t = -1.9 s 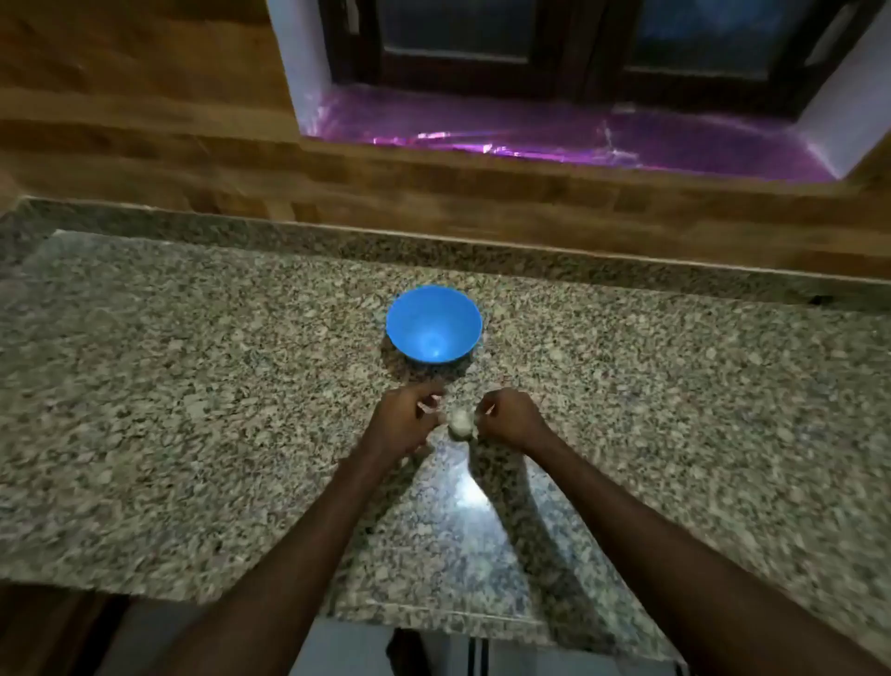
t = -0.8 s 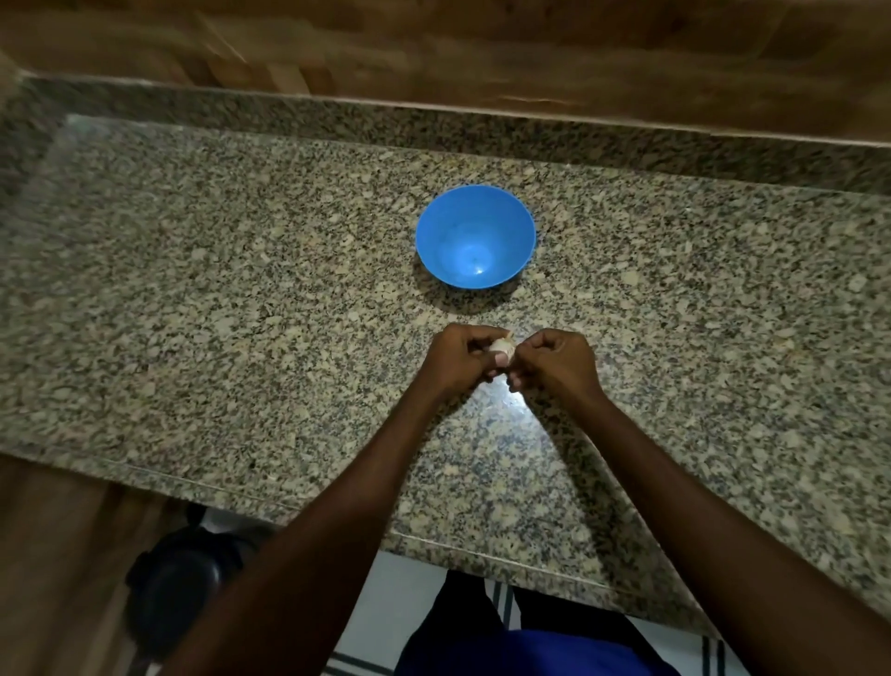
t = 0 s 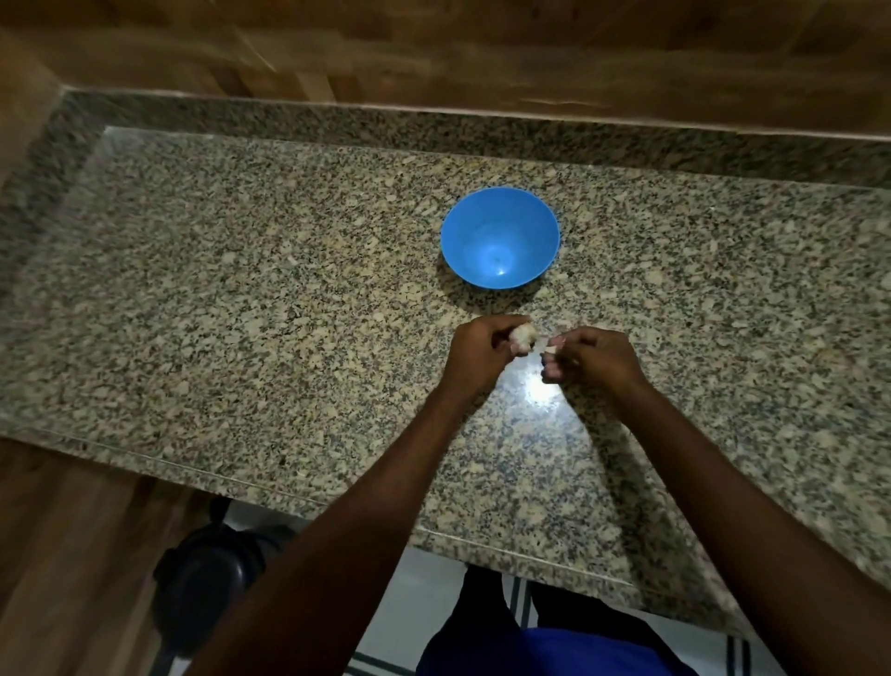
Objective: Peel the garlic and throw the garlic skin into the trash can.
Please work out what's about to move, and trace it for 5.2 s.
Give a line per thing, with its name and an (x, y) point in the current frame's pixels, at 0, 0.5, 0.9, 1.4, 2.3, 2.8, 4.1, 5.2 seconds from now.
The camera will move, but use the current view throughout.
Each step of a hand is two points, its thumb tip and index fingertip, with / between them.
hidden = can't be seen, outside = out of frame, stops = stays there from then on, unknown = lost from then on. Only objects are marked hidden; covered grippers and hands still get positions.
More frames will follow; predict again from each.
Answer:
small garlic clove: (550, 348) (561, 368) (562, 370) (564, 373) (558, 382) (578, 386) (581, 380) (590, 385)
left hand: (516, 346)/(524, 319) (511, 394)/(503, 351) (509, 400)/(499, 355) (511, 400)/(500, 353) (538, 389)/(547, 380) (573, 385)/(572, 385) (553, 392)/(552, 393) (578, 394)/(585, 389)
right hand: (561, 355)/(553, 357) (557, 369)/(567, 368) (552, 358)/(571, 357) (571, 374)/(575, 377) (573, 382)/(570, 388) (583, 383)/(582, 396) (588, 382)/(583, 393) (598, 393)/(592, 401)

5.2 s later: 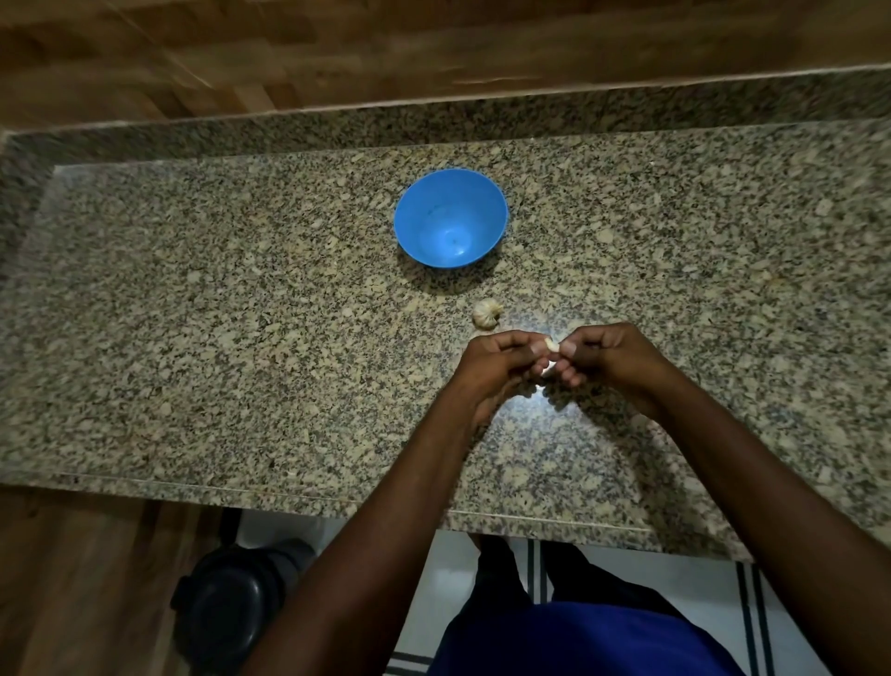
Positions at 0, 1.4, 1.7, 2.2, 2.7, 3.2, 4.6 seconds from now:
small garlic clove: (551, 344) (570, 340) (579, 344) (564, 352) (563, 355) (560, 347) (573, 342)
right hand: (560, 350)/(556, 359) (572, 343)/(570, 346) (579, 348)/(578, 352) (569, 351)/(570, 356) (566, 353)/(569, 354) (564, 347)/(568, 348) (574, 343)/(574, 345)

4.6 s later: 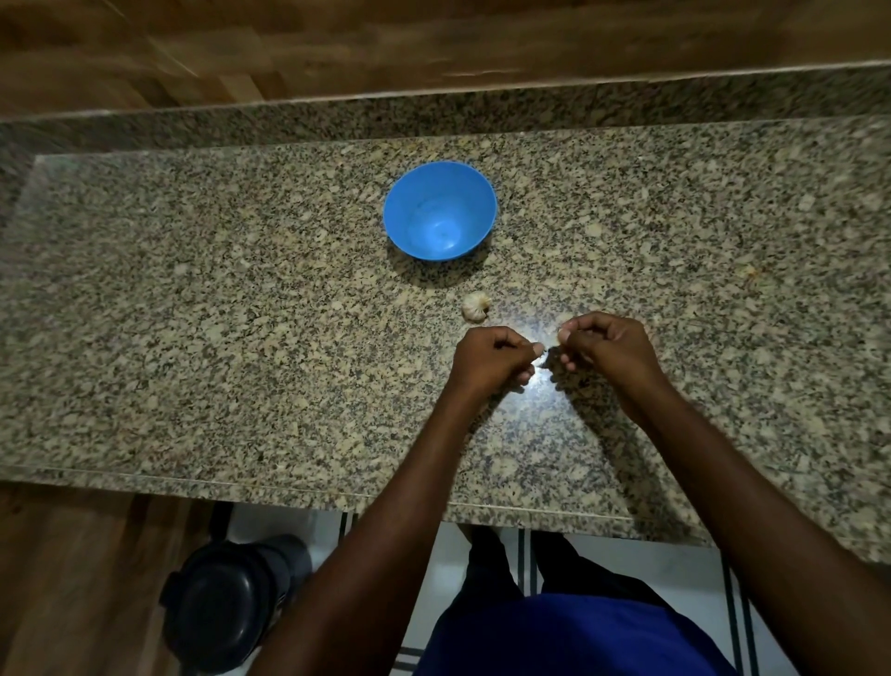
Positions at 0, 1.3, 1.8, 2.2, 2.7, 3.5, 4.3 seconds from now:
left hand: (540, 349)/(532, 358) (538, 334)/(544, 339) (538, 354)/(542, 344) (546, 346)/(546, 350) (545, 340)/(545, 344) (533, 357)/(541, 350) (558, 362)/(549, 349)
right hand: (562, 335)/(561, 338) (555, 339)/(556, 338) (560, 340)/(563, 339) (560, 348)/(564, 347) (559, 347)/(565, 350) (572, 332)/(567, 344) (581, 349)/(579, 336)

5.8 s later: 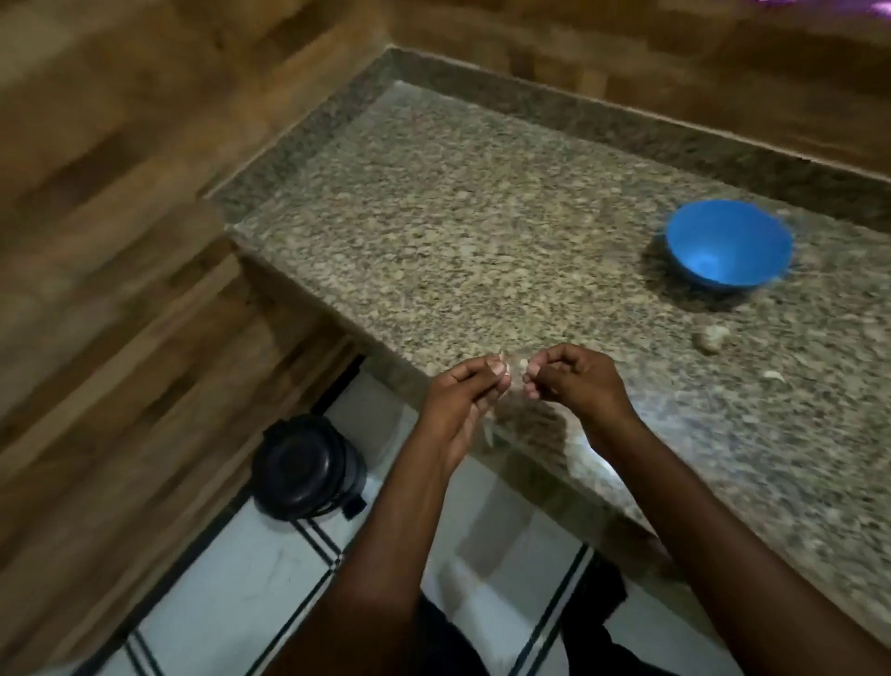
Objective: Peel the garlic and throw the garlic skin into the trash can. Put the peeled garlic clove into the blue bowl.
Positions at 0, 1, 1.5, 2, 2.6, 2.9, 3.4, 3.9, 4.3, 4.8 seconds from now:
small garlic clove: (773, 375) (773, 375) (773, 375) (773, 375) (773, 375) (773, 375) (773, 375) (768, 376) (752, 276) (690, 264)
papery garlic skin: (503, 365) (206, 463) hidden hidden hidden hidden hidden hidden hidden hidden
left hand: (500, 372)/(502, 365) (206, 469)/(209, 462) (272, 474)/(278, 475) (268, 461)/(274, 457) (201, 387)/(211, 381) (321, 356)/(334, 357) (710, 398)/(734, 409) (724, 411)/(734, 385) (674, 349)/(687, 338) (704, 341)/(735, 313)
right hand: (534, 373)/(534, 373) (245, 456)/(246, 457) (299, 465)/(302, 460) (296, 450)/(305, 451) (246, 372)/(250, 385) (384, 360)/(374, 367) (802, 428)/(777, 428) (779, 380)/(786, 375) (767, 268)/(777, 271) (781, 322)/(779, 326)

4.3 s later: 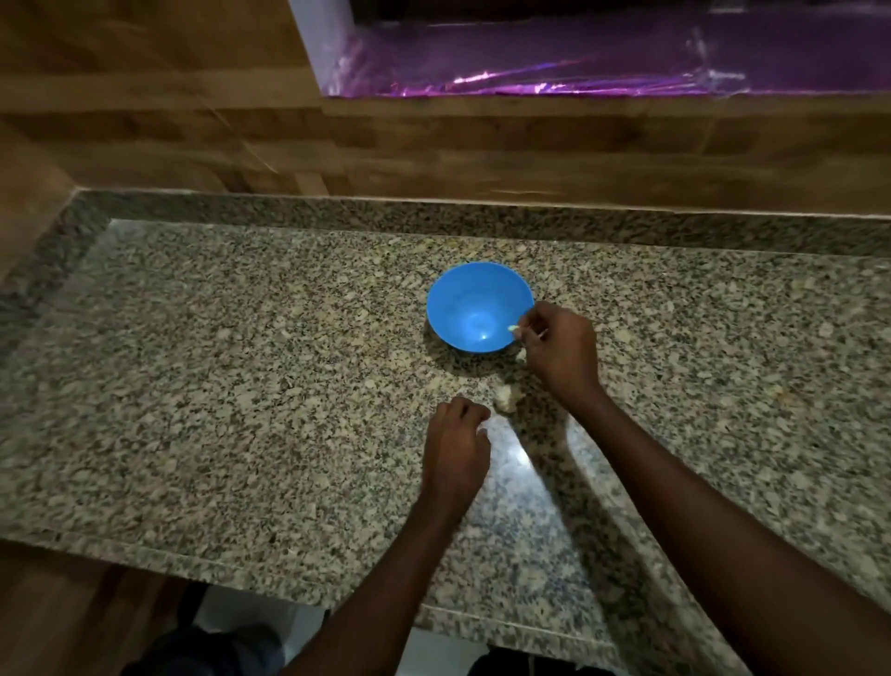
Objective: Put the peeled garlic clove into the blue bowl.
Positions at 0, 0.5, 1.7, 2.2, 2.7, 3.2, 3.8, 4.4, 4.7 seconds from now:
white garlic bulb: (507, 399) (510, 398) (572, 420) (550, 407) (532, 405) stops
small garlic clove: (515, 329) (469, 327) stops
small garlic clove: hidden hidden hidden (591, 418) (608, 442) hidden hidden hidden (613, 457)
left hand: (479, 433)/(486, 414) (501, 412)/(513, 375) (574, 435)/(574, 402) (550, 427)/(548, 397) (538, 436)/(544, 415) (564, 473)/(572, 439) (563, 478)/(571, 446) (567, 471)/(575, 444) (609, 465)/(612, 460)
right hand: (516, 331)/(524, 332) (549, 371)/(550, 375) (590, 433)/(588, 427) (593, 425)/(588, 421) (616, 449)/(617, 450) (617, 453)/(624, 451) (614, 449)/(621, 445) (633, 441)/(630, 455) (623, 462)/(626, 466)

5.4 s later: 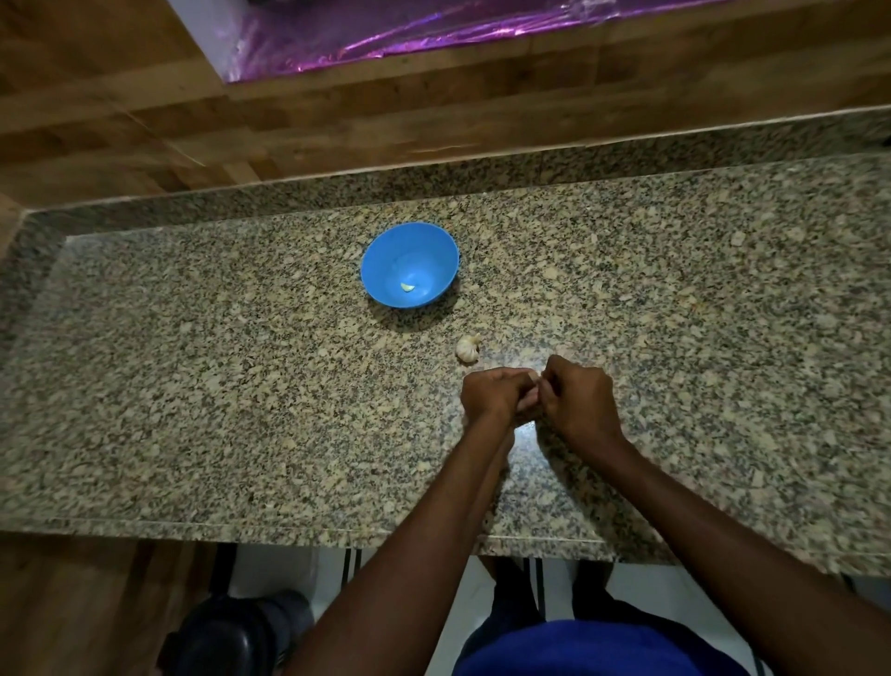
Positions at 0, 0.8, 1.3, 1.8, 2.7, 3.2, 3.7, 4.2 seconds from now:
left hand: (535, 381)/(534, 385) (534, 389)/(529, 401) (513, 390)/(512, 392) (528, 377)/(529, 378) (527, 377)/(534, 380) (538, 378)/(541, 362) (533, 373)/(535, 368) (539, 379)/(540, 376)

